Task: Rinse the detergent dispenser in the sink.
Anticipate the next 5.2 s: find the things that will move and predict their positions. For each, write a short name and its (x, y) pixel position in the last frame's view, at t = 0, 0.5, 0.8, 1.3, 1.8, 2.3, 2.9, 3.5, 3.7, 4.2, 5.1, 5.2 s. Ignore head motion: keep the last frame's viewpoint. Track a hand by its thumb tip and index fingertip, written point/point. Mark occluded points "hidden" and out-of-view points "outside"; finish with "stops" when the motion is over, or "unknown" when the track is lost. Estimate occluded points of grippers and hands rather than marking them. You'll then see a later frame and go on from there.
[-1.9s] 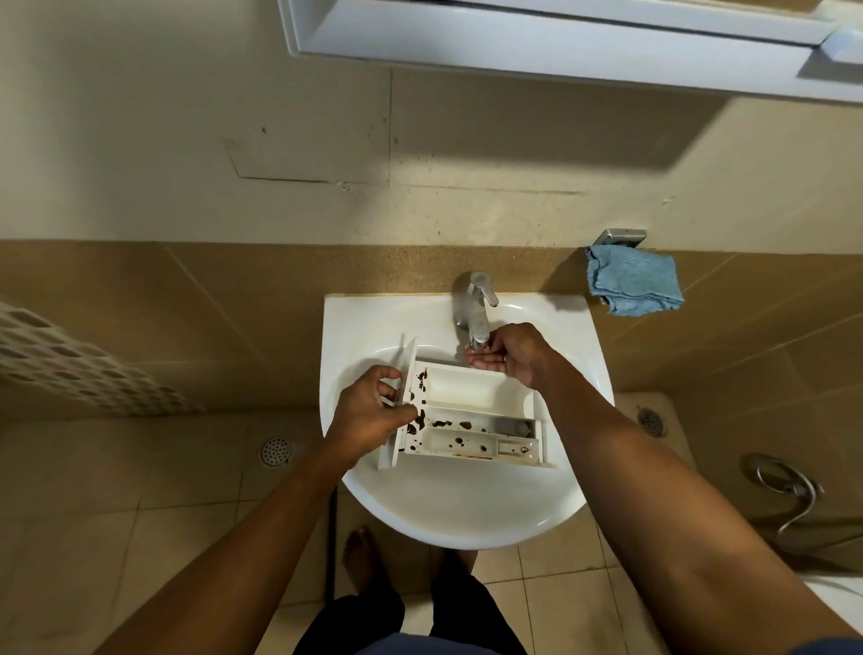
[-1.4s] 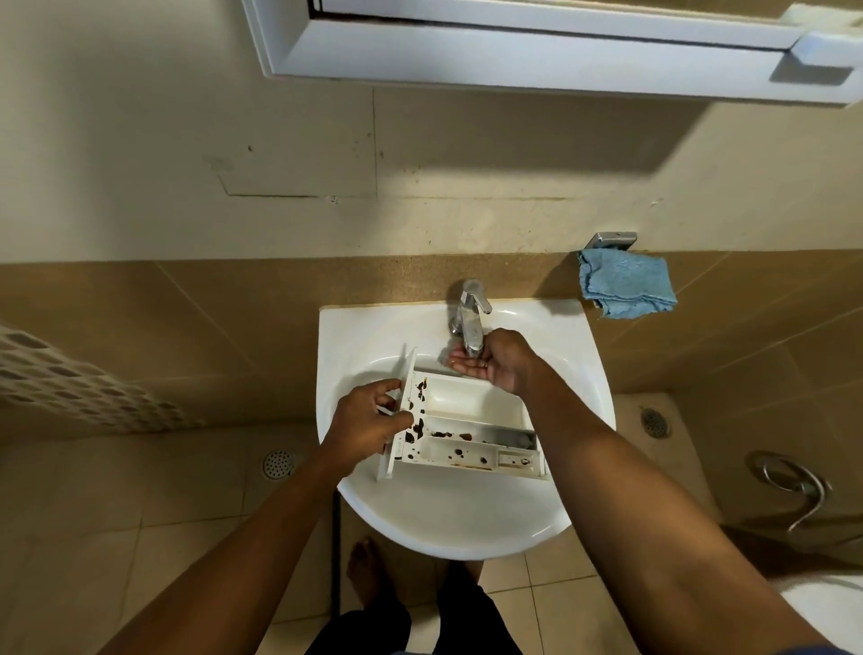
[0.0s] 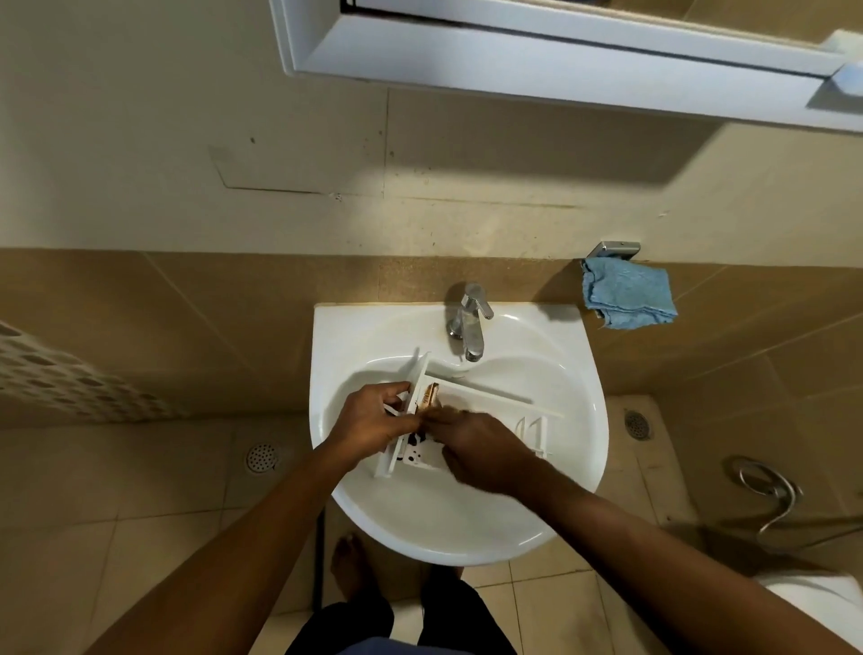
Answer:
left hand: (417, 420)/(415, 383) (415, 420)/(413, 382) (423, 418)/(417, 382) (425, 418)/(425, 383) (431, 418)/(427, 386) (427, 423)/(422, 385) (438, 414)/(434, 384) (438, 416)/(428, 384) (429, 418)/(421, 387) stops
right hand: (458, 454)/(423, 428) (461, 437)/(431, 411) (462, 432)/(437, 405) (486, 373)/(479, 360) (466, 395)/(445, 388) (464, 397)/(441, 394) (475, 362)/(461, 354) (469, 396)/(448, 388) (455, 401)/(434, 392) (452, 417)/(433, 394) (470, 401)/(450, 397) (479, 377)/(465, 369)

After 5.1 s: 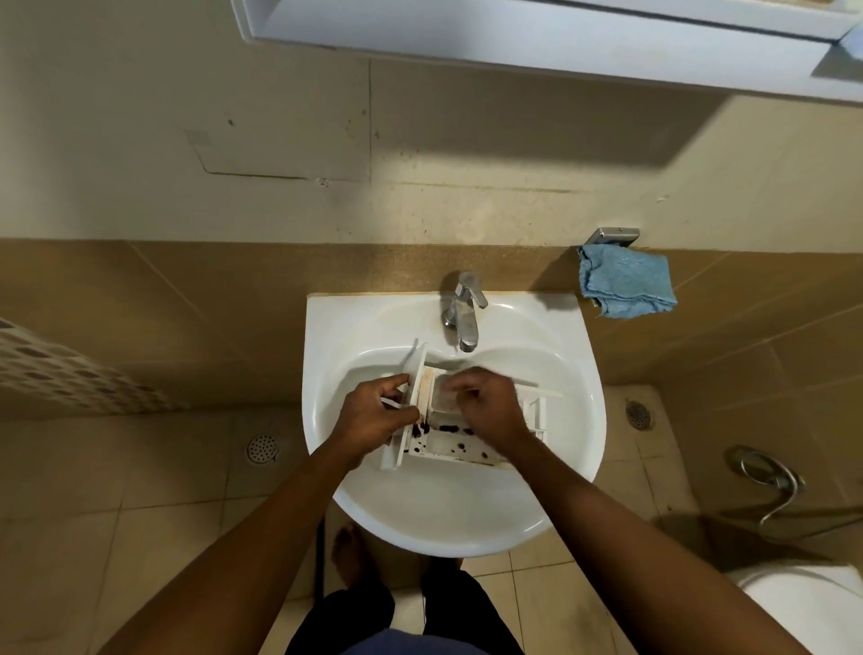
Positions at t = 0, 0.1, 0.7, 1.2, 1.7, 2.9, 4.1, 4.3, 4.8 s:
white plastic detergent dispenser drawer: (467, 417) (464, 414) (463, 414) (463, 412) (461, 414) (487, 429) (478, 419) stops
left hand: (419, 413)/(410, 377) (419, 411)/(411, 375) (413, 415)/(405, 378) (413, 412)/(401, 375) (411, 413)/(399, 376) (432, 415)/(439, 382) (433, 412)/(427, 378) stops
right hand: (464, 392)/(444, 388) (474, 368)/(459, 359) (444, 403)/(427, 401) (444, 393)/(427, 391) (487, 366)/(474, 355) (478, 368)/(463, 351) (456, 412)/(429, 399) (460, 433)/(431, 424) (466, 429)/(439, 394)

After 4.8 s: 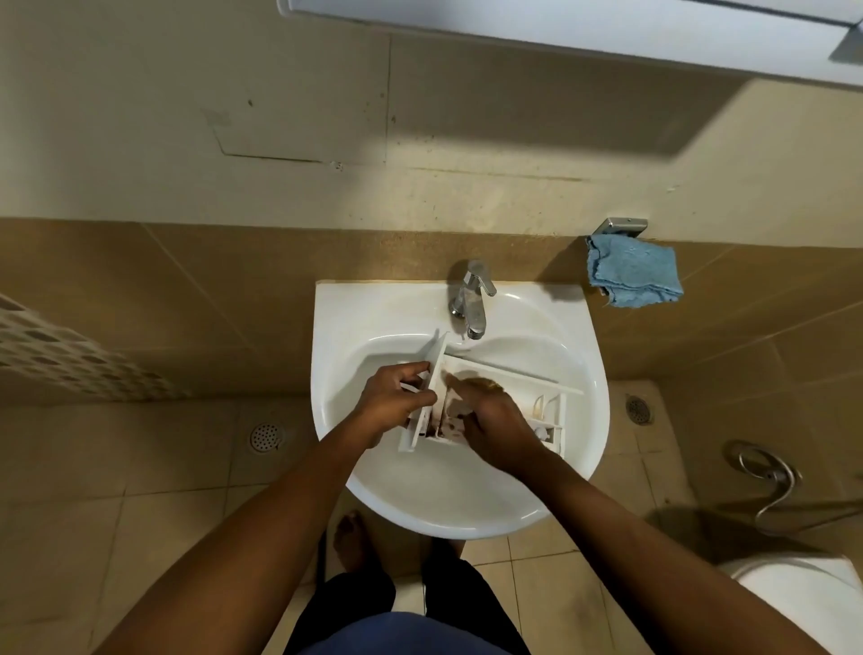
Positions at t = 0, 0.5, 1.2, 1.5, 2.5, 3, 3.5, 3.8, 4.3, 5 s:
left hand: (436, 398)/(431, 365) (427, 392)/(420, 364) (427, 395)/(415, 367) stops
right hand: (473, 415)/(447, 380) (485, 354)/(474, 343) (461, 420)/(431, 417) (455, 381)/(434, 373) (481, 356)/(465, 339) (458, 402)/(436, 396) (462, 394)/(445, 396) (476, 347)/(460, 335) (456, 417)/(436, 420) (448, 432)/(429, 424)

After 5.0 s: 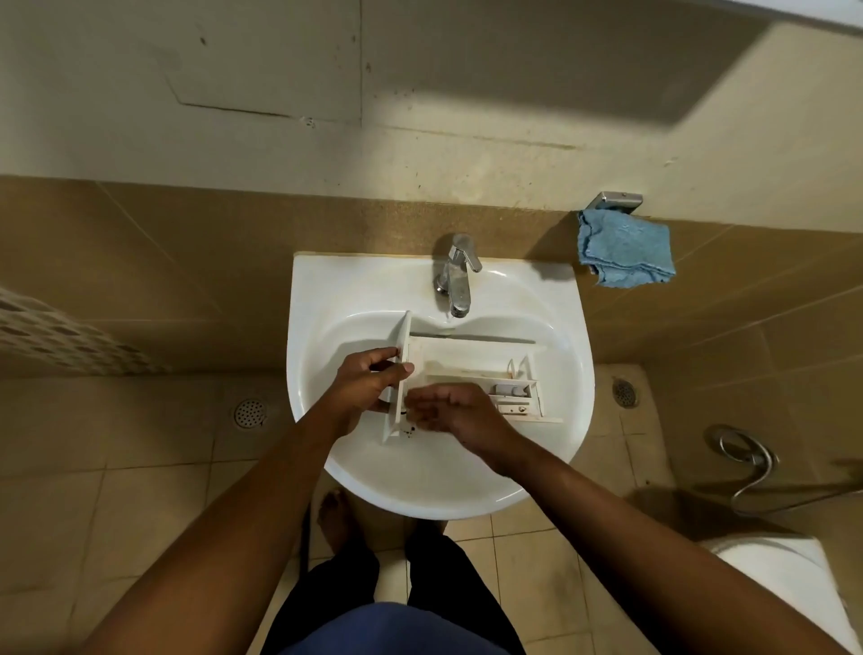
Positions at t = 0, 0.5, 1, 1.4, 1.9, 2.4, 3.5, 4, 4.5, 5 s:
right hand: (427, 412)/(408, 403) (462, 331)/(441, 313) (437, 392)/(410, 380) (436, 380)/(416, 367) (449, 353)/(429, 345) (450, 369)/(429, 343) (428, 379)/(413, 336) (441, 382)/(425, 346) (464, 324)/(443, 308) (459, 435)/(421, 420)

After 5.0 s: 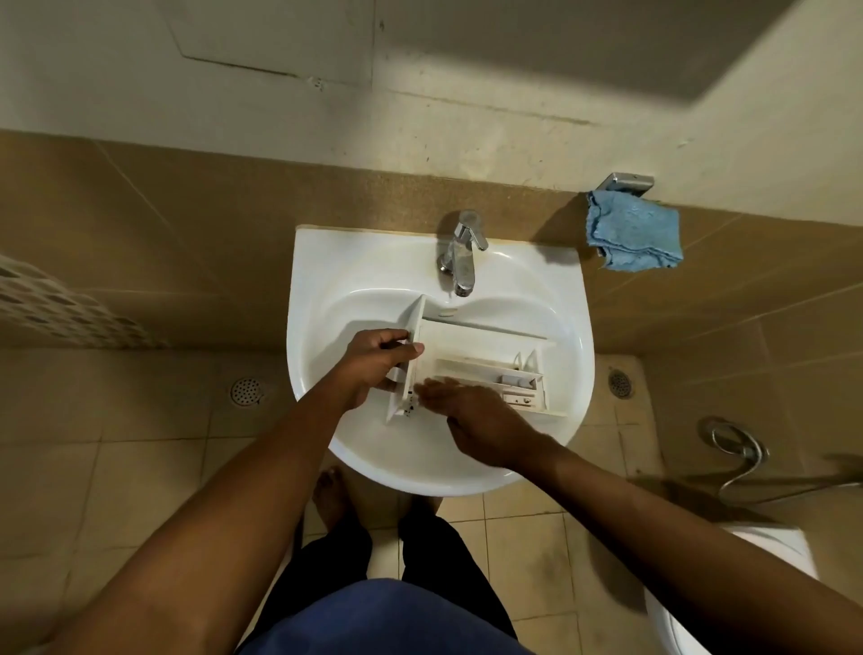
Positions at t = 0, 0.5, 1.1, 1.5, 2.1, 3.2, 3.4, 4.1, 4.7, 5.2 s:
right hand: (458, 413)/(420, 397) (464, 401)/(433, 387) (465, 336)/(435, 322) (454, 313)/(438, 297) (439, 356)/(418, 344) (463, 327)/(439, 312) (451, 370)/(423, 364) (443, 422)/(416, 386) (456, 379)/(428, 344) (457, 380)/(423, 352)

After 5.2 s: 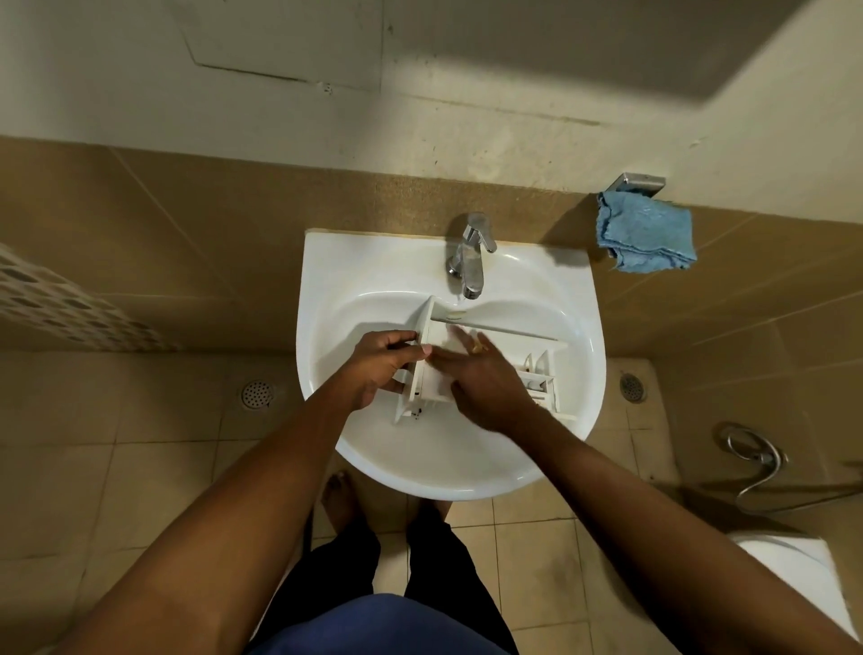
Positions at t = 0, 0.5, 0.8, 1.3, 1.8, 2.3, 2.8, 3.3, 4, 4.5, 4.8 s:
white plastic detergent dispenser drawer: (480, 366) (483, 364) (479, 368) (471, 365) (477, 366) (478, 368) (460, 360) (440, 348) (454, 360) stops
left hand: (431, 349)/(421, 335) (427, 350)/(421, 338) (434, 353)/(423, 339) (431, 352)/(419, 338) (436, 352)/(423, 339) (435, 355)/(424, 345) (405, 353)/(405, 359) (386, 329)/(380, 349) (392, 330)/(395, 332) stops
right hand: (466, 383)/(431, 355) (450, 359)/(436, 325) (498, 365)/(481, 329) (473, 314)/(455, 293) (457, 368)/(437, 363) (476, 366)/(456, 362) (484, 310)/(467, 298) (473, 293)/(454, 285) (477, 314)/(452, 295) (448, 350)/(423, 349) (461, 354)/(457, 360)

